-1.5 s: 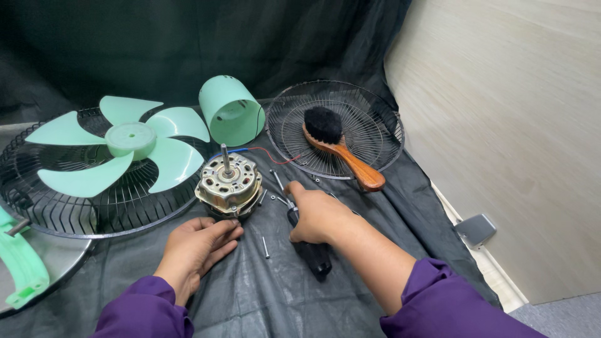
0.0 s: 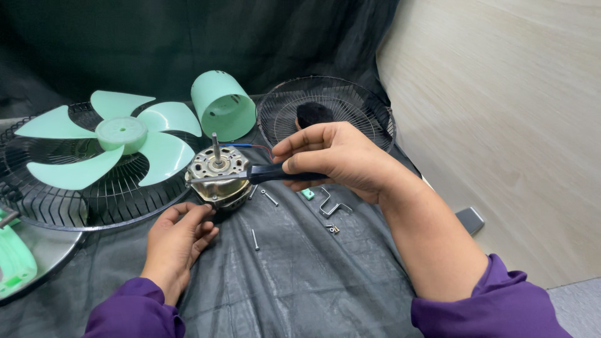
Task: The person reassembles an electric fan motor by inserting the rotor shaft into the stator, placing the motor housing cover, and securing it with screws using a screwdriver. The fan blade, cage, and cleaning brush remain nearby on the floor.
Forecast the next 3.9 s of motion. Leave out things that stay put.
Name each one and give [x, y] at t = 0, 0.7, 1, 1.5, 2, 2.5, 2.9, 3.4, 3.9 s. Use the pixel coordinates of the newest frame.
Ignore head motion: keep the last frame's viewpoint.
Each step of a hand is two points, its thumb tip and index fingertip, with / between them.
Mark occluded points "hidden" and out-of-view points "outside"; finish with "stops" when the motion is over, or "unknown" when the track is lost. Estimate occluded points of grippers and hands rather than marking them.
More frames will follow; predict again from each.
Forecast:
black-handled screwdriver: [265, 174] [268, 183] [272, 155] [263, 139] [261, 141] [257, 141] [250, 143] [230, 133] [252, 136]
left hand: [205, 208]/[201, 209] [197, 205]/[205, 205] [217, 217]/[222, 221] [230, 217]/[225, 223] [221, 219]/[205, 219] [219, 217]/[203, 221] [218, 217]/[215, 214] stops
right hand: [286, 163]/[277, 153] [285, 170]/[278, 163] [287, 143]/[296, 112] [261, 124]/[274, 81] [258, 128]/[267, 80] [248, 135]/[255, 85] [238, 140]/[239, 88] [204, 126]/[235, 41] [245, 106]/[271, 60]

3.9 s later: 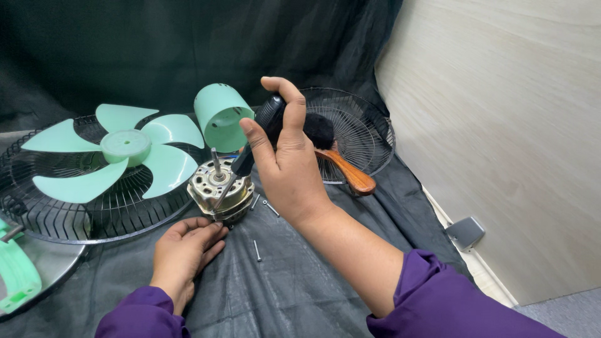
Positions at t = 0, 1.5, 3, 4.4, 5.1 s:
black-handled screwdriver: [250, 150] [211, 146] [207, 158] [192, 151] [192, 153]
left hand: [215, 226]/[213, 223] [209, 230]/[207, 228] [212, 229]/[199, 233] [218, 227]/[208, 229] [216, 228]/[211, 229]
right hand: [243, 122]/[268, 79] [181, 156]/[193, 107] [182, 105]/[179, 92] [170, 119]/[153, 83] [193, 120]/[160, 84]

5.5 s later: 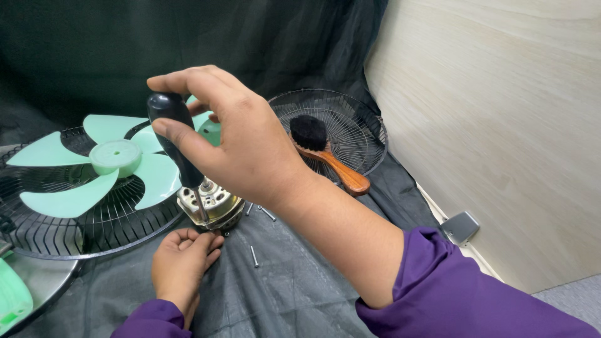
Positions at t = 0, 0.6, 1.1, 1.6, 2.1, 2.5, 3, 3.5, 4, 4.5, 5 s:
black-handled screwdriver: [183, 160] [183, 158] [179, 164] [188, 159] [186, 167] [190, 165] [194, 155] [195, 150] [194, 152] [201, 162] [194, 165]
right hand: [155, 126]/[155, 86] [151, 109]/[160, 91] [149, 111]/[146, 98] [159, 119]/[173, 98] [140, 129]/[148, 104] [136, 138]/[160, 109] [142, 126]/[184, 98] [162, 112]/[192, 104] [164, 114]/[188, 96] [179, 129]/[203, 113] [160, 138]/[173, 101]

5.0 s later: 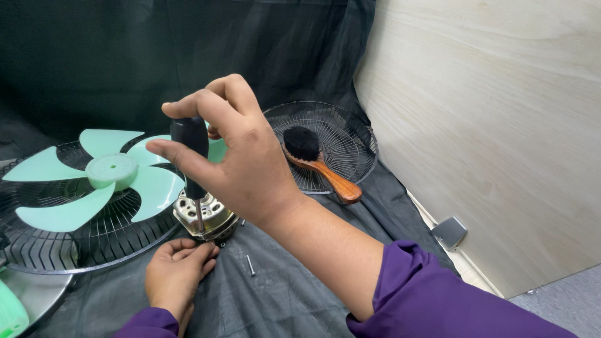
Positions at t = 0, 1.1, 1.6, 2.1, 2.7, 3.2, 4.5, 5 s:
black-handled screwdriver: [193, 177] [185, 178] [187, 182] [185, 166] [192, 165] [197, 161] [198, 160] [202, 161]
left hand: [209, 244]/[197, 242] [208, 243]/[197, 242] [207, 242]/[195, 242] [204, 240]/[210, 244] [213, 247]/[207, 247] [208, 250]/[191, 246] [214, 243]/[223, 243] [223, 240]/[224, 235]
right hand: [162, 152]/[174, 117] [149, 141]/[152, 117] [142, 149]/[156, 119] [145, 144]/[155, 126] [184, 187]/[181, 103] [187, 183]/[187, 98] [185, 182]/[191, 99] [188, 180]/[194, 98]

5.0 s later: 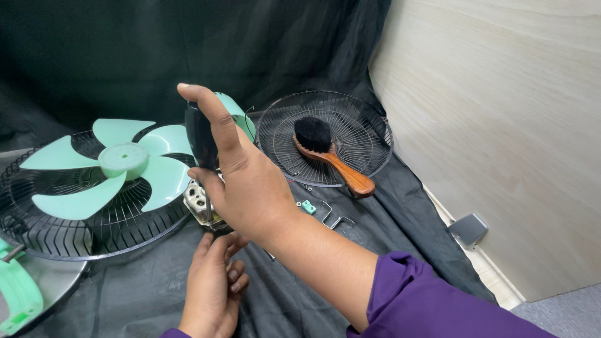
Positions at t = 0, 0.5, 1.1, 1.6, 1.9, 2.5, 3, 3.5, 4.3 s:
black-handled screwdriver: [204, 155] [199, 155] [200, 154] [205, 154] [204, 155] [204, 153] [205, 153] [209, 152] [221, 152]
left hand: [229, 236]/[231, 230] [224, 234]/[232, 235] [223, 232]/[230, 233] [227, 225]/[236, 225] [221, 221]/[229, 220] [219, 221]/[223, 223] [216, 223]/[219, 227] [222, 224]/[229, 226] [227, 218]/[240, 221]
right hand: [191, 174]/[194, 88] [188, 176]/[188, 88] [188, 176]/[189, 90] [191, 174]/[198, 88] [192, 176]/[197, 88] [191, 173]/[194, 84] [192, 176]/[198, 89] [194, 173]/[204, 86] [206, 170]/[221, 86]

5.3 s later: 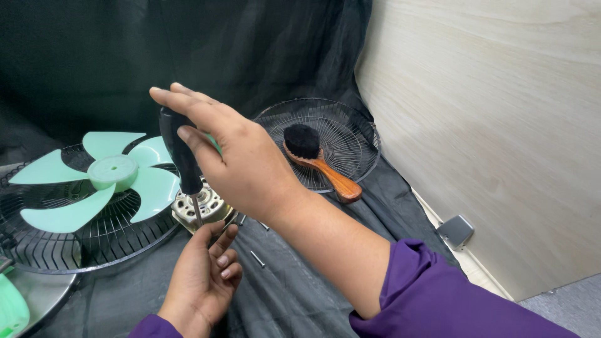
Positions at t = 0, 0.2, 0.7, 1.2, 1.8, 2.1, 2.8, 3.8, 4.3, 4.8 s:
black-handled screwdriver: [186, 164] [185, 161] [186, 166] [181, 167] [181, 170] [189, 170] [185, 175] [194, 173] stops
left hand: [220, 225]/[222, 230] [220, 225]/[222, 232] [227, 226]/[226, 233] [228, 226]/[233, 231] [230, 227]/[233, 229] [226, 231]/[232, 233] [214, 243]/[203, 246] [206, 240]/[198, 245] stops
right hand: [177, 133]/[161, 94] [173, 132]/[156, 90] [168, 126]/[167, 109] [159, 126]/[154, 107] [151, 130]/[152, 116] [170, 116]/[167, 103] [161, 126]/[156, 106] [196, 140]/[180, 115] [176, 134]/[169, 118] [184, 136]/[181, 123]

